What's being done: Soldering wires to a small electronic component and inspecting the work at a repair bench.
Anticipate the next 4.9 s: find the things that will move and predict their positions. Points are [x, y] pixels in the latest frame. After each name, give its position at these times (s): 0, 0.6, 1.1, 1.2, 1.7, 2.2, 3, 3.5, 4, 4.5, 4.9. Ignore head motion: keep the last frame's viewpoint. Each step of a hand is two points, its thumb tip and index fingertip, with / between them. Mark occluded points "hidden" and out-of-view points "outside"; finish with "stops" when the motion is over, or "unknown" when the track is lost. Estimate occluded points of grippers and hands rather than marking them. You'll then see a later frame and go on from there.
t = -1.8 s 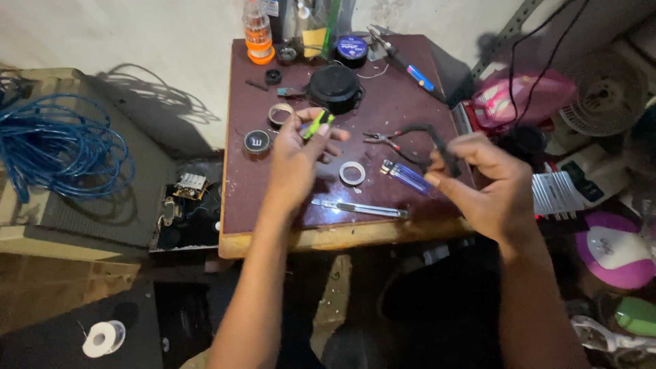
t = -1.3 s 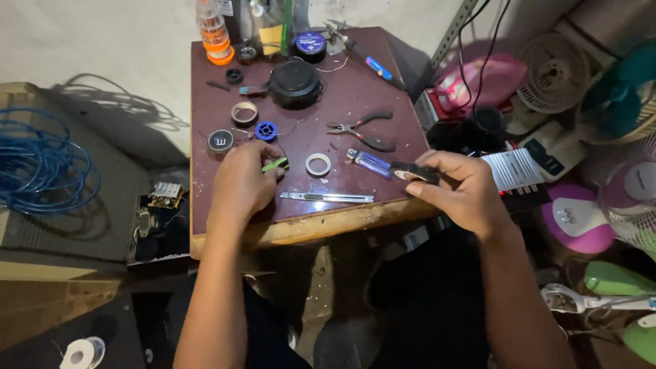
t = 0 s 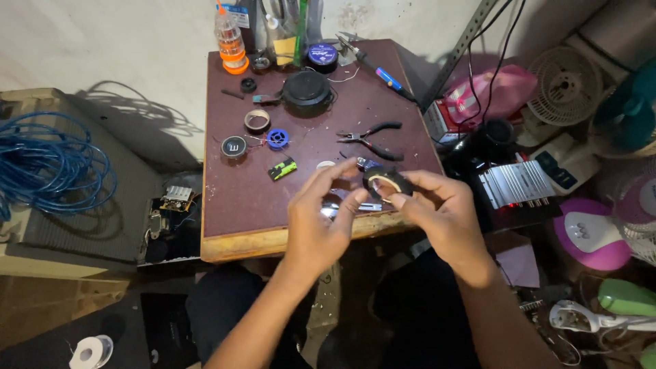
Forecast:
roll of black electrical tape: [387, 184] [367, 178] [375, 171] [390, 165] [402, 169] [384, 170] [385, 169] [362, 169] [347, 129] [350, 147] [356, 156]
left hand: [365, 191]/[357, 162] [362, 189]/[361, 185] [370, 203]/[367, 193] [376, 213]/[384, 207] [396, 253]/[393, 246] [375, 247]/[378, 237] [386, 248]/[377, 247] [352, 182]/[343, 159] [330, 127]/[323, 134] [323, 132]/[324, 143] [309, 129]/[315, 138]
right hand: [389, 197]/[381, 187] [373, 198]/[365, 188] [378, 182]/[372, 170] [397, 173]/[390, 163] [410, 173]/[405, 164] [390, 181]/[387, 175] [391, 180]/[389, 174] [358, 182]/[357, 176] [333, 139]/[343, 141] [334, 145]/[346, 149] [335, 157]/[338, 154]

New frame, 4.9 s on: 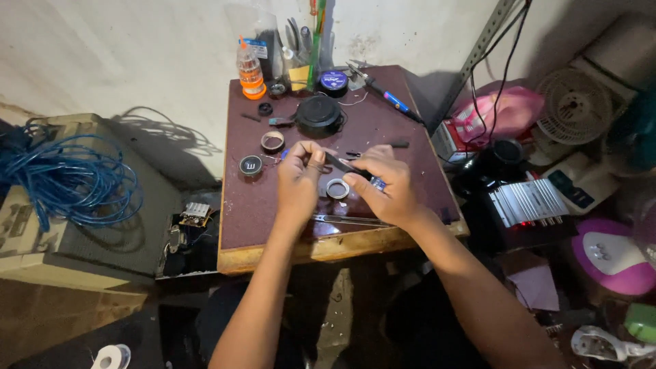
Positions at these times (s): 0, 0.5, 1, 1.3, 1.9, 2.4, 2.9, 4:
roll of black electrical tape: [364, 174] [351, 173] [372, 162] [375, 164] [360, 165] [367, 157] [320, 159] hidden
left hand: [320, 149]/[326, 158] [312, 152]/[319, 163] [316, 150]/[320, 160] [319, 149]/[322, 159] [308, 151]/[312, 161] [307, 157]/[304, 161] [284, 184]/[278, 187] [284, 193]/[278, 199]
right hand: [345, 175]/[347, 173] [335, 165]/[345, 174] [355, 158]/[358, 153] [355, 164]/[345, 153] [344, 161]/[330, 151] [344, 153]/[341, 155] [310, 167]/[311, 165] [309, 173]/[316, 166]

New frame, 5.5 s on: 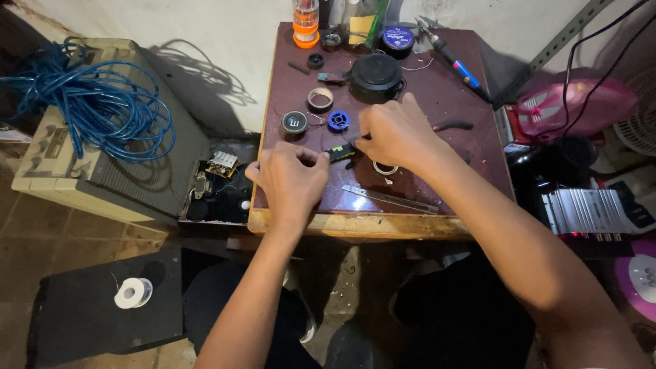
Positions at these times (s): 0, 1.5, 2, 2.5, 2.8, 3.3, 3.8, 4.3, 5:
small green and black battery pack with wires: [340, 152] [347, 146] [351, 144] [379, 116] [398, 123] [424, 119] [421, 125] [423, 126] [425, 141]
roll of black electrical tape: [369, 139] [378, 126] [389, 142] [406, 140] [420, 150] [441, 142] [439, 146] [446, 146] [451, 146]
left hand: [325, 161]/[319, 166] [348, 154]/[348, 137] [357, 148]/[358, 123] [366, 133]/[329, 100] [408, 135]/[394, 123] [412, 117]/[416, 120] [399, 122]/[407, 133] [400, 124]/[411, 132] [409, 155]/[428, 135]
right hand: [362, 143]/[369, 141] [363, 135]/[365, 136] [368, 144]/[367, 139] [383, 134]/[389, 123] [401, 140]/[408, 124] [423, 138]/[431, 123] [423, 142]/[432, 128] [430, 141]/[440, 125] [421, 152]/[424, 142]

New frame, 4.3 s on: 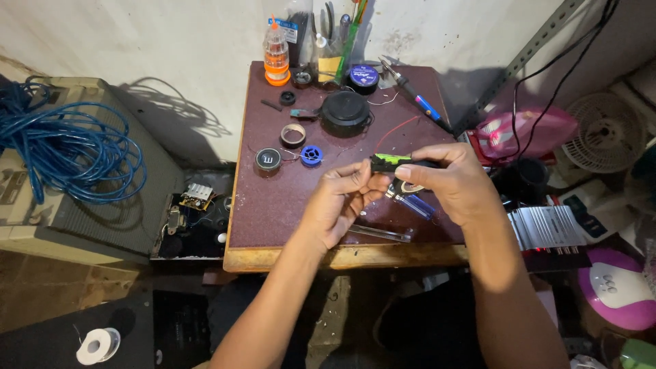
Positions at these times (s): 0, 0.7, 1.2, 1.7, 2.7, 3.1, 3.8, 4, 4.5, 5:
small green and black battery pack with wires: [390, 163] [391, 177] [374, 168] [375, 171] [371, 170] [367, 167] [371, 170] [374, 175] [363, 165] [362, 164]
roll of black electrical tape: [412, 180] [417, 180] [425, 168] [425, 164] [413, 152] [385, 136] [385, 140] [385, 142] [384, 145] [394, 151]
left hand: [369, 162]/[379, 168] [378, 190]/[394, 172] [368, 180]/[378, 161] [380, 179]/[379, 161] [378, 181]/[378, 162] [374, 179]/[373, 166] [372, 182]/[371, 170] [376, 184]/[373, 181] [373, 177]/[368, 156] [370, 176]/[365, 154]
right hand: [397, 176]/[405, 161] [389, 187]/[391, 177] [407, 176]/[404, 164] [408, 168]/[405, 162] [388, 145]/[386, 137] [372, 142]/[363, 138] [380, 148]/[386, 169] [376, 157]/[410, 163] [389, 155]/[380, 166] [382, 164]/[383, 166]

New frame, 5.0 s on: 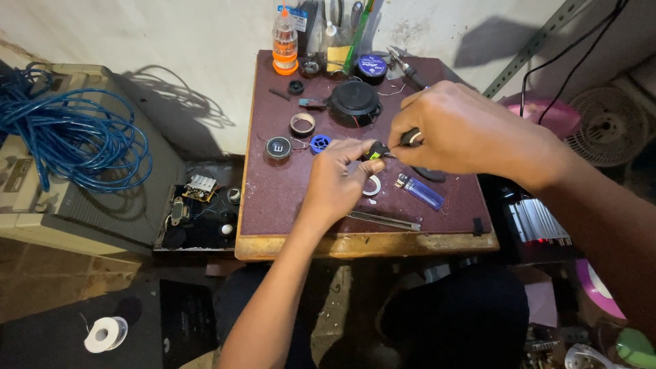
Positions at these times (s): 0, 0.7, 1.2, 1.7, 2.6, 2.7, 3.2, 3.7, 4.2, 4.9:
small green and black battery pack with wires: [375, 152] [373, 152] [368, 146] stops
roll of black electrical tape: [411, 137] [412, 150] [410, 154] [402, 156] [420, 147] [421, 146] [424, 147] [425, 148] [420, 148] [412, 148]
left hand: [383, 164]/[378, 142] [381, 161]/[383, 145] [384, 158]/[382, 135] [379, 152]/[377, 129] stops
right hand: [399, 150]/[400, 153] [399, 158]/[396, 160] [388, 153]/[378, 152] [387, 154]/[372, 136] [395, 144]/[389, 142] [394, 145]/[391, 143] [397, 146]/[394, 142] [399, 146]/[395, 142] [402, 146]/[396, 148] [392, 151]/[388, 154]

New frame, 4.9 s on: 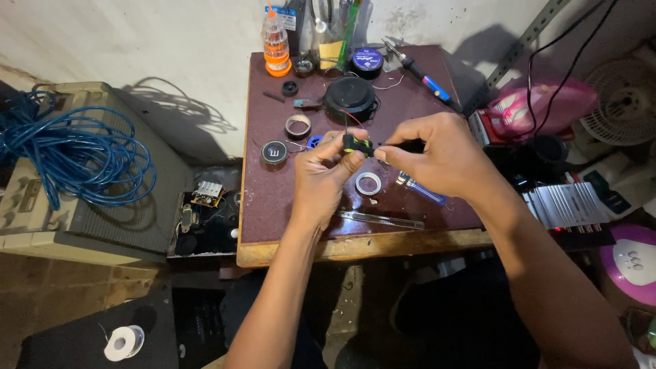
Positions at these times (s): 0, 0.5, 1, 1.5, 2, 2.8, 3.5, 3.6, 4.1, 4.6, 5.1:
small green and black battery pack with wires: [358, 145] [356, 145] [359, 138] [357, 138] [363, 144] [368, 150] [361, 145] [362, 146] [359, 139] [357, 142] [375, 159]
roll of black electrical tape: [407, 148] [404, 148] [406, 146] [403, 148] [407, 154] [388, 176] [383, 174] [384, 175] [383, 165] [395, 162] [414, 152]
left hand: [368, 153]/[366, 131] [367, 152]/[365, 133] [357, 142]/[362, 123] [347, 135]/[360, 125] [368, 143]/[364, 132] [379, 146]/[366, 140] [370, 142]/[360, 138] [372, 142]/[361, 138] [365, 137]/[355, 133] [363, 140]/[354, 134] [392, 167]/[381, 152]
right hand: [386, 152]/[382, 155] [384, 156]/[380, 157] [385, 148]/[378, 142] [382, 151]/[372, 141] [384, 155]/[380, 147] [389, 127]/[389, 129] [417, 124]/[406, 97] [404, 136]/[389, 120] [419, 120]/[414, 111] [387, 160]/[387, 149] [401, 159]/[398, 150]

